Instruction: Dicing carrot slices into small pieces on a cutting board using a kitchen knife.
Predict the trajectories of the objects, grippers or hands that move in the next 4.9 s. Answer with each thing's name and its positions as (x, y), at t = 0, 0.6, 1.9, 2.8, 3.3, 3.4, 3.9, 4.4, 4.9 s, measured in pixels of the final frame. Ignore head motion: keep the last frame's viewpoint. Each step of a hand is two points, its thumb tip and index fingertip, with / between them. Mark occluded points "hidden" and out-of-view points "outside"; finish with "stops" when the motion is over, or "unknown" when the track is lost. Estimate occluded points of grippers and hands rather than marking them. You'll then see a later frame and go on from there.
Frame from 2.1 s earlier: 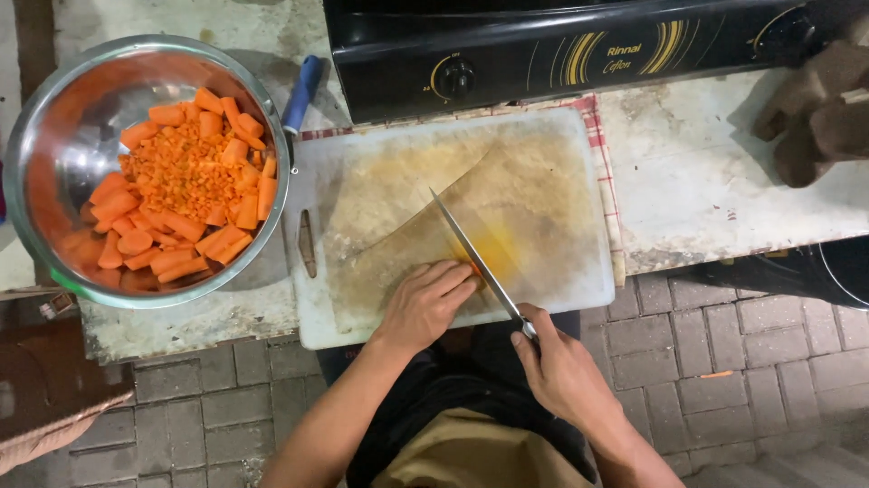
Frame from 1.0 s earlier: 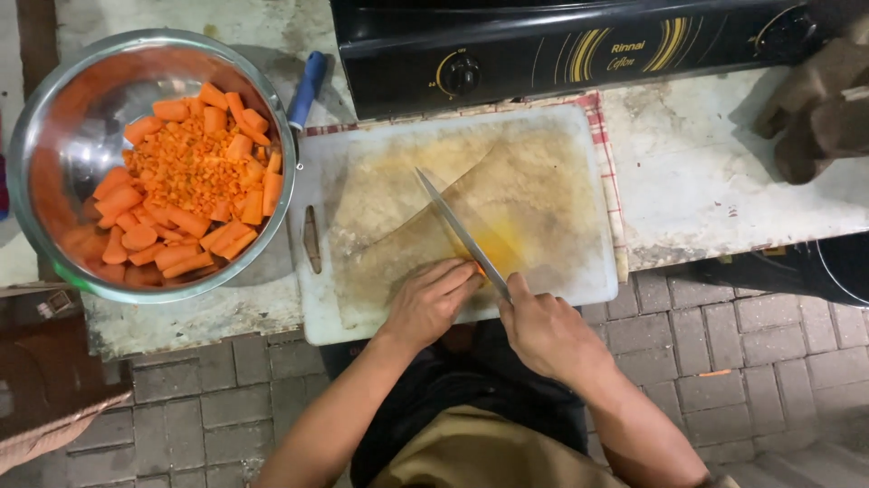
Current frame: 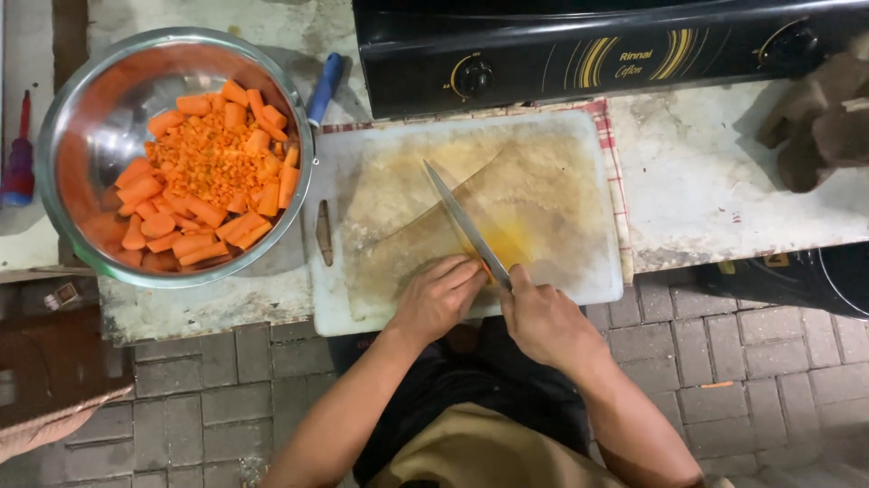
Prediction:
kitchen knife with dark handle: (483, 249) (476, 250) (509, 258) (542, 267) (523, 266) (518, 268) (500, 269) (491, 254) (487, 251)
left hand: (482, 279)/(487, 276) (476, 273)/(483, 272) (484, 279)/(482, 266) (491, 268)/(501, 246) (492, 280)/(488, 262) (491, 288)/(484, 257) (482, 282)/(481, 272) (487, 277)/(486, 286) (483, 264)/(483, 277)
right hand: (511, 296)/(519, 299) (506, 301)/(513, 304) (530, 294)/(505, 280) (558, 330)/(547, 296) (540, 333)/(539, 291) (534, 334)/(534, 293) (526, 337)/(520, 293) (514, 307)/(511, 283) (514, 315)/(520, 313)

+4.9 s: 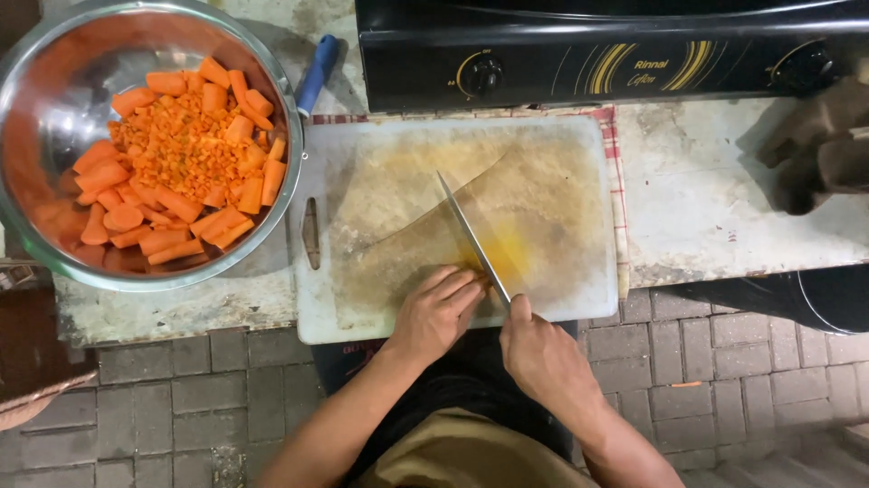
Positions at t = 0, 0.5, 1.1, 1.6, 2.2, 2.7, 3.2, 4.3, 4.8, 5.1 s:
kitchen knife with dark handle: (485, 260) (485, 253) (476, 244) (482, 260) (475, 248) (473, 252) (477, 255) (475, 268) (506, 310) (585, 358)
left hand: (484, 280)/(484, 293) (483, 288)/(488, 291) (483, 285)/(486, 290) (483, 294)/(480, 288) (476, 291)/(483, 291) (482, 286)/(479, 291) (474, 296)/(478, 288) (474, 300)/(474, 296) (516, 341)/(524, 292) (508, 332)/(505, 273)
right hand: (511, 329)/(516, 326) (503, 310)/(518, 311) (499, 306)/(508, 303) (503, 322)/(514, 323) (493, 303)/(508, 306) (499, 317)/(506, 315) (495, 316)/(506, 314) (511, 333)/(523, 316) (547, 367)/(559, 351) (633, 421)/(644, 403)

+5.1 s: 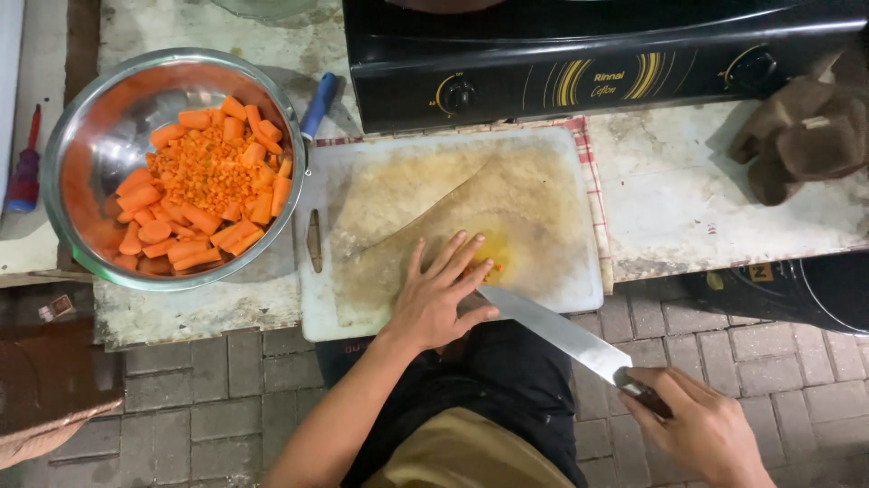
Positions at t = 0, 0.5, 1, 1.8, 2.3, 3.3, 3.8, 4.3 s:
kitchen knife with dark handle: (577, 343) (517, 304) (480, 305) (399, 276) (325, 277) (520, 210) stops
left hand: (497, 313)/(493, 262) (515, 264)/(480, 216) (511, 248)/(471, 204) (381, 220)/(340, 187) (69, 129)/(116, 106) unknown
right hand: (627, 401)/(636, 382) (530, 345)/(526, 337) (478, 329)/(479, 327) (417, 333)/(417, 316) (372, 327)/(366, 312) (526, 265)/(528, 253) stops

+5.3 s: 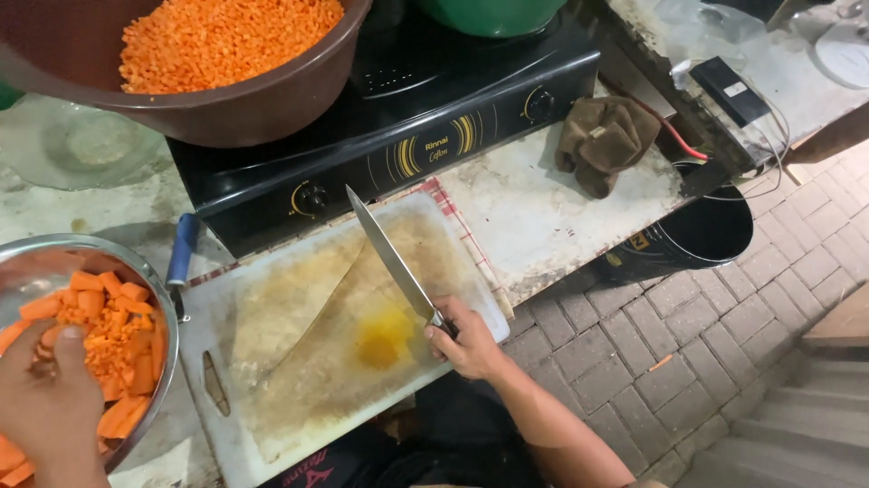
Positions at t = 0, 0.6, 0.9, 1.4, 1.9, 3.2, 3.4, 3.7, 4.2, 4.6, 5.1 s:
kitchen knife with dark handle: (407, 282) (409, 276) (407, 278) (412, 316) (407, 340) (396, 368) (394, 368) (377, 346) (389, 339) (393, 358) (389, 364)
carrot chunk: hidden (347, 348) (373, 349) (375, 348) (377, 349) (368, 328) (368, 330) (372, 324) (374, 339) (377, 330) (374, 325)
left hand: (67, 326)/(51, 324) (364, 358)/(342, 336) (389, 356)/(365, 337) (386, 351)/(371, 334) (370, 350)/(363, 340) (376, 338)/(376, 334) (374, 341)/(376, 336) (378, 345)/(376, 336) (384, 353)/(382, 349) (377, 349)/(375, 349) (378, 344)/(375, 341)
right hand: (428, 327)/(426, 315) (433, 328)/(430, 312) (431, 324)/(425, 305) (446, 369)/(439, 346) (446, 392)/(439, 363) (444, 412)/(458, 403) (443, 410)/(457, 404) (430, 387)/(437, 390) (435, 385)/(442, 388) (439, 405)/(453, 403) (450, 402)/(454, 406)

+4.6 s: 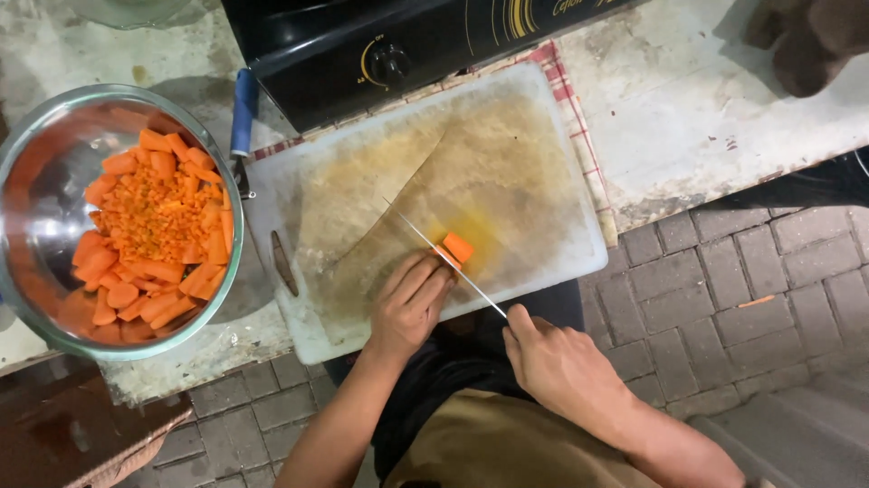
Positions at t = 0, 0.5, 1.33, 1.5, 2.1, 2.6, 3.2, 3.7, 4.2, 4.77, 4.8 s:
kitchen knife with dark handle: (464, 277) (458, 278) (460, 264) (461, 274) (460, 281) (445, 253) (461, 256) (460, 276) (453, 269) (445, 268) (445, 267)
right hand: (509, 337)/(525, 338) (520, 333)/(524, 339) (503, 327)/(517, 321) (501, 333)/(516, 329) (507, 333)/(517, 339) (488, 307)/(495, 306) (498, 320)/(491, 282) (499, 339)/(502, 317) (495, 331)/(508, 336) (489, 324)/(498, 327) (490, 324)/(497, 327)

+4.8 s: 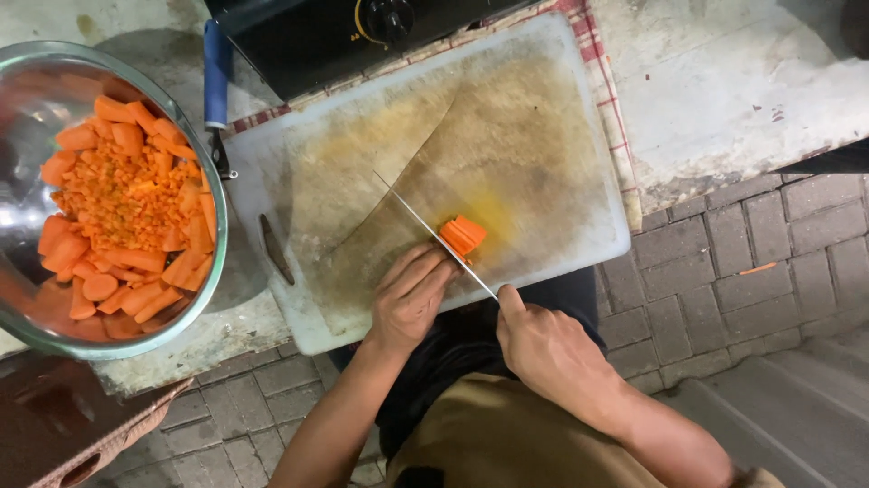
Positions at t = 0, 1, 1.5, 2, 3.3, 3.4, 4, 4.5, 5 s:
kitchen knife with dark handle: (458, 258) (444, 241) (464, 247) (512, 228) (497, 257) (495, 256) (488, 265) (498, 253) (555, 231)
carrot chunk: (460, 237) (459, 241) (458, 251) (464, 241) (456, 251) (456, 249) (452, 253) (455, 244) (491, 204)
left hand: (460, 268)/(457, 262) (460, 267)/(461, 265) (468, 272)/(461, 269) (474, 254)/(459, 247) (466, 270)/(448, 220) (469, 272)/(448, 217) (461, 272)/(456, 266) (465, 257)/(466, 253) (498, 221)/(491, 198)
right hand: (506, 320)/(514, 323) (498, 296)/(497, 297) (500, 309)/(497, 273) (540, 306)/(534, 274) (533, 328)/(532, 292) (533, 329)/(532, 294) (528, 332)/(524, 296) (536, 322)/(535, 284) (575, 308)/(582, 269)

